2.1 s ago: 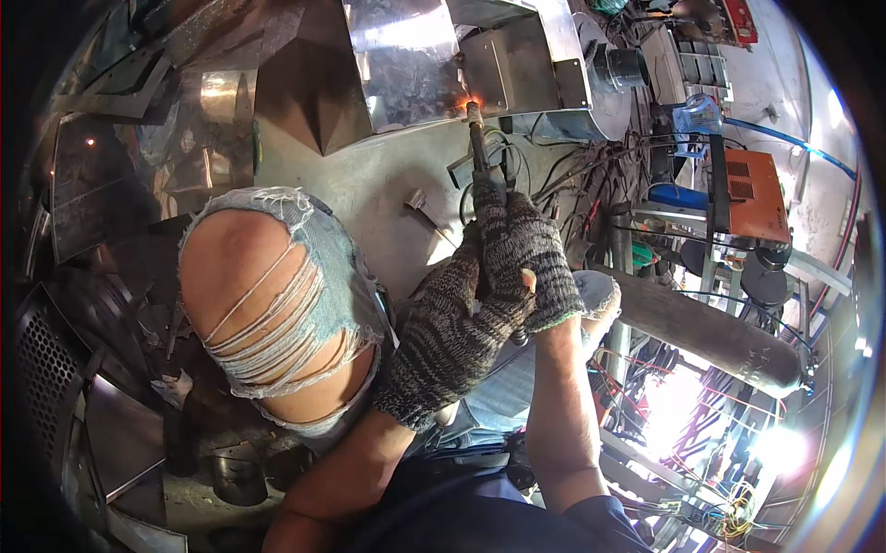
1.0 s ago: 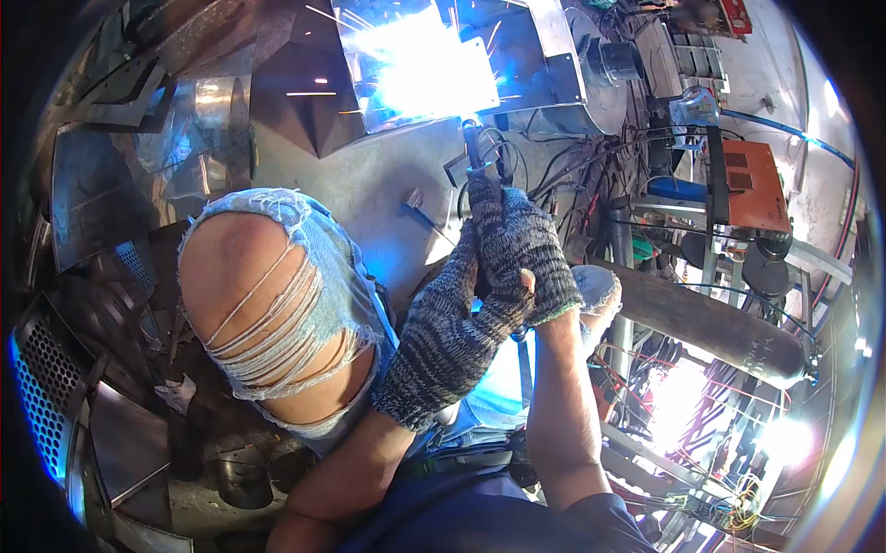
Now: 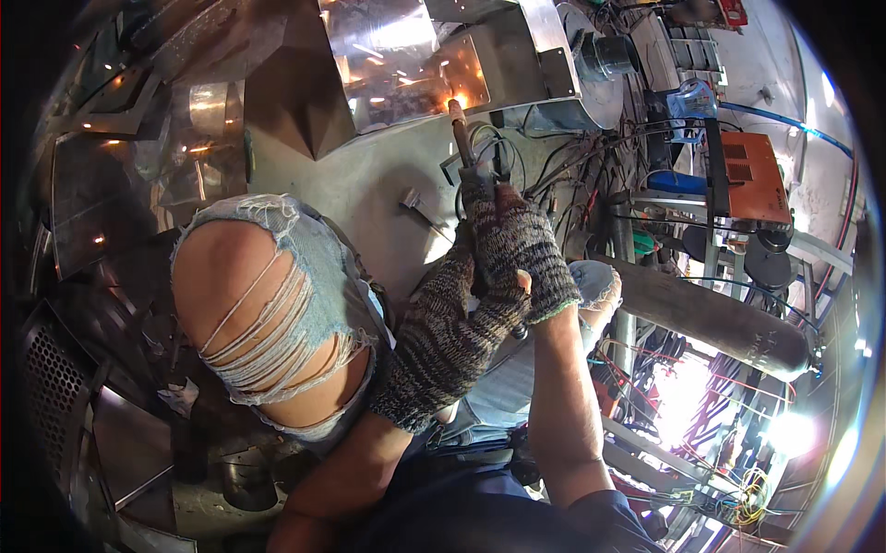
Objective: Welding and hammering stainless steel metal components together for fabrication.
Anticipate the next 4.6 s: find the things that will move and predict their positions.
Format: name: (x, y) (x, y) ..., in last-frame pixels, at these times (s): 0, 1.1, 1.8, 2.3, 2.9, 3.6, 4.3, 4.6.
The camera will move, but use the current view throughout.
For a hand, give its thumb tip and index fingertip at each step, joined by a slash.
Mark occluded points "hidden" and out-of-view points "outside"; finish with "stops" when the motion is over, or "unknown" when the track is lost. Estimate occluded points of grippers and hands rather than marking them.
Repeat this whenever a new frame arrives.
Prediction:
MIG welding gun: (471, 169) (469, 170) (472, 171) (455, 148) (448, 106) (445, 110) (490, 105) (464, 115)
left hand: (529, 290)/(480, 223) (528, 285)/(488, 224) (538, 295)/(492, 234) (489, 268)/(459, 231) (476, 299)/(489, 252) (481, 305)/(490, 261) (528, 295)/(504, 235) (498, 311)/(495, 265)
right hand: (483, 239)/(477, 198) (479, 242)/(474, 207) (476, 240)/(477, 205) (461, 228)/(466, 181) (458, 165)/(454, 117) (458, 175)/(451, 122) (497, 157)/(495, 111) (474, 176)/(467, 123)

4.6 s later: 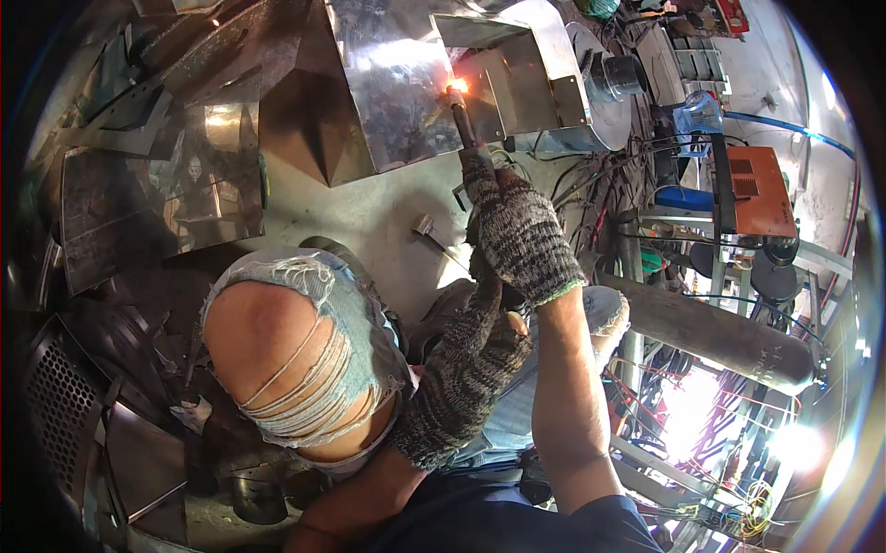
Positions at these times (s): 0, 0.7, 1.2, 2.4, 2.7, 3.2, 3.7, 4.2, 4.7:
MIG welding gun: (473, 153) (463, 154) (467, 160) (473, 163) (461, 173) (474, 180) (476, 179) (482, 184) (474, 187)
left hand: (507, 345)/(503, 302) (508, 348)/(498, 289) (521, 343)/(487, 274) (527, 351)/(510, 287) (495, 346)/(486, 301) (481, 344)/(485, 302) (498, 338)/(496, 295) (514, 335)/(513, 285) (502, 345)/(502, 300)
right hand: (483, 213)/(476, 160) (474, 217)/(469, 162) (472, 212)/(472, 162) (471, 224)/(481, 174) (475, 228)/(472, 192) (486, 238)/(481, 194) (483, 231)/(481, 190) (493, 239)/(492, 201) (483, 240)/(482, 199)

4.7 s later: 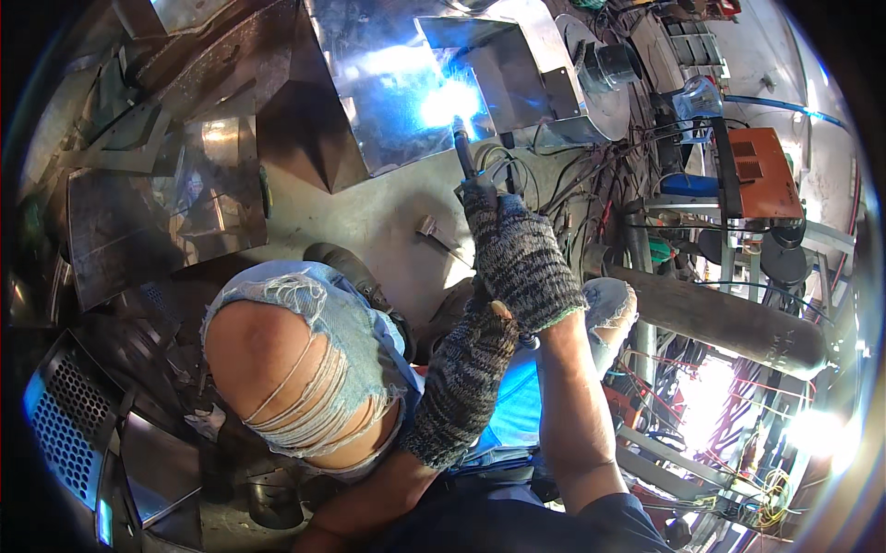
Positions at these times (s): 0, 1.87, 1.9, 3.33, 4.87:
MIG welding gun: (473, 182) (580, 337) (567, 337) hidden hidden
metal-handled hammer: (448, 250) (448, 250) (448, 250) (448, 250) (404, 202)
left hand: (508, 342)/(507, 297) (427, 297)/(467, 310) (439, 300)/(472, 311) (149, 541)/outside (630, 10)/outside
right hand: (487, 235)/(484, 194) (573, 332)/(577, 331) (565, 334)/(570, 335) (563, 296)/(559, 302) (403, 225)/(402, 211)

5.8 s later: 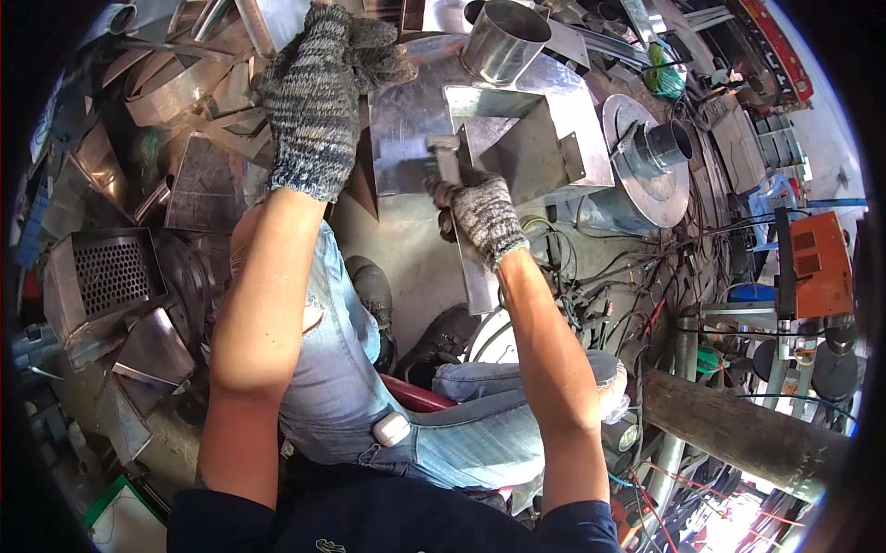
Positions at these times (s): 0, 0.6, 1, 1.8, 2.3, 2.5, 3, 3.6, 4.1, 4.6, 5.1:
steel housing with pipe stub: (487, 122) (487, 122) (487, 122) (487, 122) (487, 122) (487, 122) (487, 122) (478, 119) (466, 119) (512, 154) (521, 163)
metal-handled hammer: (451, 180) (543, 204) (494, 206) (495, 202) (459, 267) (460, 263) (442, 252) (459, 267) (459, 267) (449, 262) (469, 298)
left hand: (348, 37)/(356, 13) (353, 50)/(325, 17) (389, 13)/(391, 27) outside/(401, 17) (416, 25)/(445, 42) (414, 30)/(434, 30) (327, 76)/(333, 84) (400, 63)/(392, 73) (387, 111)/(373, 111) (463, 196)/(436, 176) (519, 273)/(499, 258)
right hand: (434, 177)/(437, 181) (521, 224)/(516, 209) (482, 218)/(495, 193) (477, 223)/(493, 191) (453, 276)/(456, 275) (446, 302)/(451, 298) (432, 275)/(448, 258) (394, 216)/(405, 207) (431, 229)/(423, 227) (460, 290)/(463, 282) (498, 314)/(501, 310)

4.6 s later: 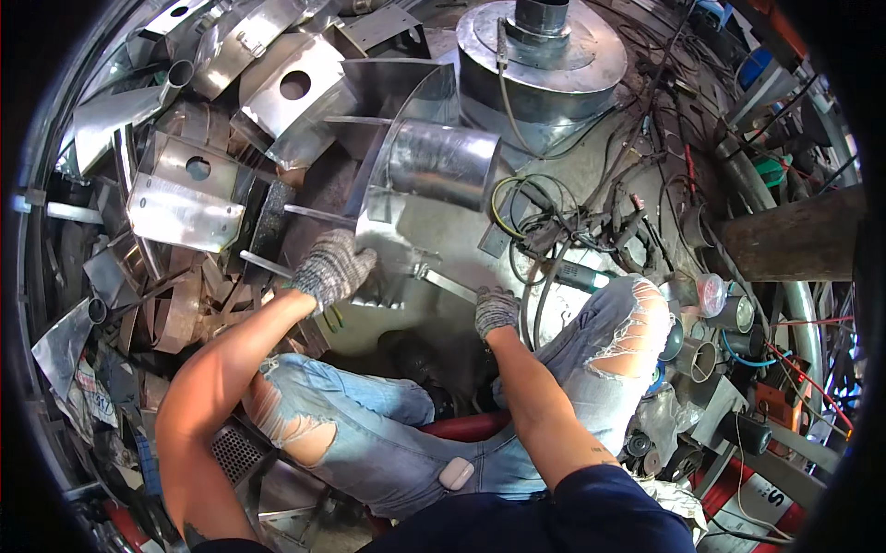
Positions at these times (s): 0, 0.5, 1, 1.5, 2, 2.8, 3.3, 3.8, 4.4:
steel housing with pipe stub: (395, 180) (407, 179) (431, 192) stops
metal-handled hammer: (454, 286) (502, 298) (486, 308) (487, 325) stops
curved shiny steel sheet: (228, 379) (228, 379) (228, 379) (283, 331) (270, 353) (114, 471) (88, 404) (125, 376) (383, 337)
left hand: (383, 253)/(357, 253) (480, 274)/(460, 271) (216, 332)/(215, 322) (343, 355)/(317, 333) (309, 378)/(293, 367) (72, 323)/(59, 295) (191, 455)/(140, 205) (149, 342)/(100, 321) (215, 237)/(207, 186)
right hand: (484, 300)/(485, 290) (542, 290)/(544, 282) (504, 290)/(514, 279) (525, 279)/(526, 266) (542, 301)/(532, 280) (220, 477)/(177, 384) (215, 272)/(189, 222) (312, 350)/(324, 219) (553, 348)/(578, 298)

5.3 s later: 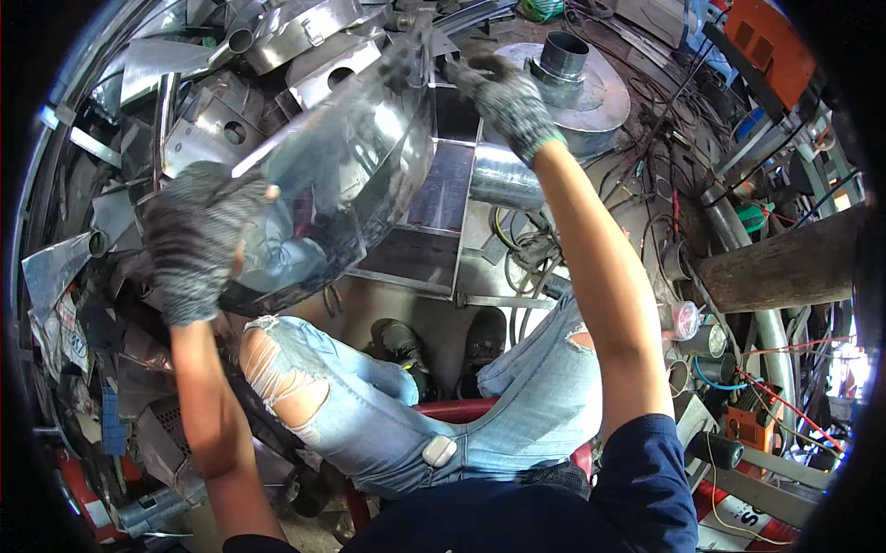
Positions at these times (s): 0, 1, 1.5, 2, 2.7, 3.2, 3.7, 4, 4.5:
curved shiny steel sheet: (332, 187) (388, 164) (419, 166) (390, 182) (391, 185) (391, 188) (366, 216) (364, 199) (424, 180)
TIG torch with pink nozzle: hidden (650, 273) (650, 273) (663, 223) (655, 101) (614, 149) (617, 157) (607, 151) (634, 148)
left hand: (249, 197)/(230, 187) (338, 158)/(314, 112) (360, 157)/(320, 115) (396, 161)/(348, 126) (384, 168)/(338, 126) (314, 245)/(268, 215) (287, 303)/(238, 290) (316, 254)/(256, 249) (372, 241)/(318, 215)
right hand: (448, 69)/(471, 66) (570, 397)/(575, 399) (602, 252)/(608, 262) (641, 213)/(638, 216) (665, 164)/(686, 104) (637, 232)/(668, 170) (630, 244)/(663, 184) (627, 239)/(660, 176) (644, 226)/(671, 168)

